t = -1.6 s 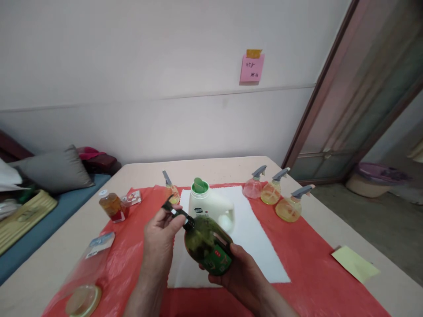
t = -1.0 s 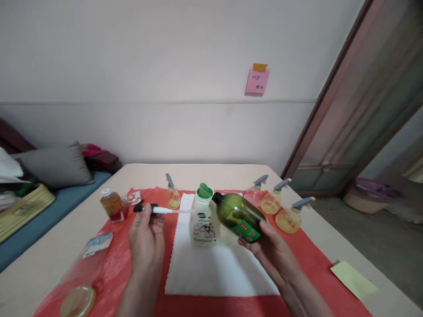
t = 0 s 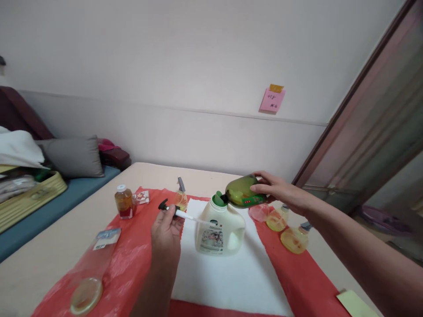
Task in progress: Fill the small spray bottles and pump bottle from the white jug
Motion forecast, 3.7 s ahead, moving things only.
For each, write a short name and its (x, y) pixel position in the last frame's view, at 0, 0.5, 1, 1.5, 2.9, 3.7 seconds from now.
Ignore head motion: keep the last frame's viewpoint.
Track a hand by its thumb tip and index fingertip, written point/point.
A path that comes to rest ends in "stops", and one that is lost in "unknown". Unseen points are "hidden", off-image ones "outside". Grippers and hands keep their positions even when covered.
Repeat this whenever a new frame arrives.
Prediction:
green pump bottle: (246, 191) (235, 186) (237, 192) (255, 226) (237, 257) (229, 268)
black pump head with tube: (173, 210) (167, 210) (171, 210) (178, 211) (219, 225) (220, 229)
left hand: (174, 205)/(171, 208) (172, 203)/(171, 205) (177, 203)/(176, 204) (183, 206)/(177, 207) (222, 233)/(218, 222) (222, 233)/(215, 222)
right hand: (249, 184)/(247, 178) (240, 189)/(233, 167) (248, 205)/(229, 176) (274, 230)/(266, 212) (259, 260)/(237, 246) (247, 255)/(217, 263)

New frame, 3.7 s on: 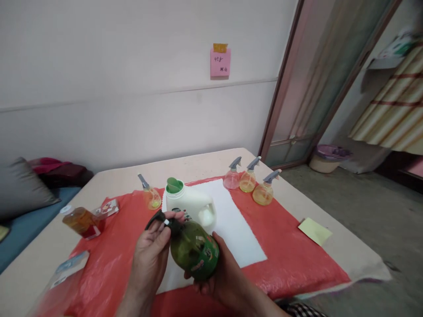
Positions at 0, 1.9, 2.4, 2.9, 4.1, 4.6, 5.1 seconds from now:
green pump bottle: (194, 250) (146, 214) stops
black pump head with tube: (165, 221) (135, 204) (140, 202) stops
smooth yellow spray bottle: (262, 194) (262, 194) (262, 194) hidden hidden (180, 264) (209, 219)
grey spray head with orange nozzle: (271, 177) (271, 177) (271, 177) hidden (136, 234) (113, 225) (21, 246)
left hand: (169, 224)/(168, 212) (155, 209)/(140, 208) (139, 208)/(112, 215) (148, 209)/(121, 205) (157, 244)/(163, 233) (140, 226)/(141, 222) (32, 235)/(75, 219)
right hand: (211, 230)/(184, 249) (269, 192)/(258, 192) (282, 191)/(288, 190) unknown

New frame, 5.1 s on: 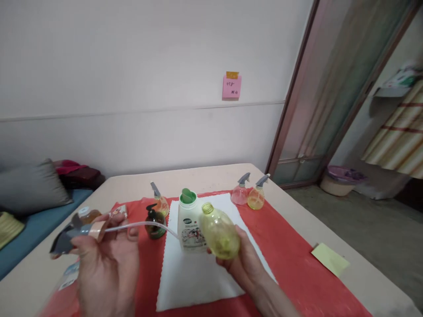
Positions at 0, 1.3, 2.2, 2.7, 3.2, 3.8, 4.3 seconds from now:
smooth yellow spray bottle: (220, 232) (202, 184) (194, 182) (214, 229) (205, 245) (212, 249) (211, 261)
grey spray head with orange nozzle: (76, 236) (129, 220) (120, 223) (115, 230) (141, 228) (174, 225) (174, 225)
left hand: (82, 228)/(109, 218) (139, 214)/(147, 214) (131, 216)/(141, 215) (123, 222)/(134, 215) unknown
right hand: (231, 223)/(213, 225) (204, 182)/(210, 168) (203, 191)/(200, 164) (231, 226)/(226, 217) (219, 245)/(218, 231) (221, 252)/(221, 239) (221, 243)/(206, 257)

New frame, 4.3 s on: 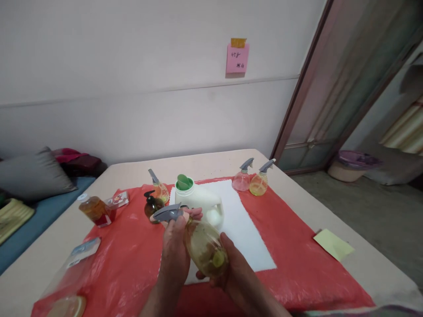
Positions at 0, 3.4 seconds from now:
smooth yellow spray bottle: (206, 248) (198, 247)
left hand: (183, 212)/(191, 211) (176, 211)/(184, 217)
right hand: (218, 230)/(202, 243) (192, 278)/(206, 229)

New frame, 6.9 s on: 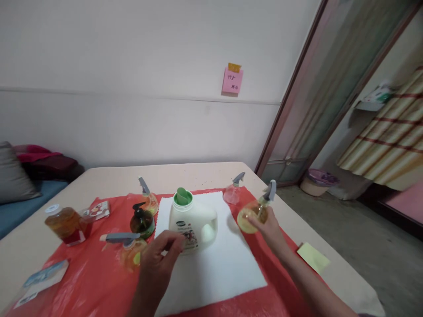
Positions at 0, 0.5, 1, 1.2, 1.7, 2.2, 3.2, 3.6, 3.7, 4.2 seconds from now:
ribbed yellow spray bottle: (251, 217) outside (186, 288) (188, 294) (193, 297) (205, 263) (217, 197) (213, 186) (210, 182) (195, 176)
grey spray head with pale green nozzle: (270, 192) (157, 283) (136, 252) (143, 255) (142, 261) (80, 270) (96, 257) (100, 254) (101, 253) (92, 255)
left hand: (182, 236)/(184, 245) (195, 279)/(196, 277) (163, 243)/(170, 249) (168, 246)/(163, 254) (163, 248)/(158, 256) (104, 240)/(114, 248) unknown
right hand: (247, 215)/(254, 206) (206, 315)/(178, 281) (195, 314)/(189, 258) (211, 270)/(176, 274) (215, 286)/(190, 263) (222, 277)/(211, 244) (229, 194)/(225, 182) (220, 180)/(217, 169) (214, 176)/(214, 163) (190, 174)/(196, 154)

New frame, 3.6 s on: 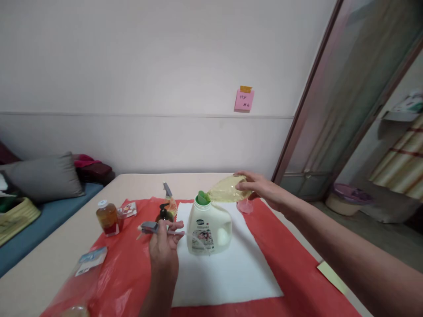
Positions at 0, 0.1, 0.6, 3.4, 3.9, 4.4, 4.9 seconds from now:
ribbed yellow spray bottle: (229, 189) (227, 186) (216, 180) (211, 271) stops
grey spray head with pale green nozzle: (152, 228) (153, 228) (150, 228) hidden hidden hidden (180, 227)
right hand: (235, 185)/(232, 176) (231, 182)/(230, 171) (212, 178)/(216, 163) (227, 256)/(208, 271) (228, 260)/(206, 262) (226, 268)/(216, 253) (224, 266)/(209, 262)

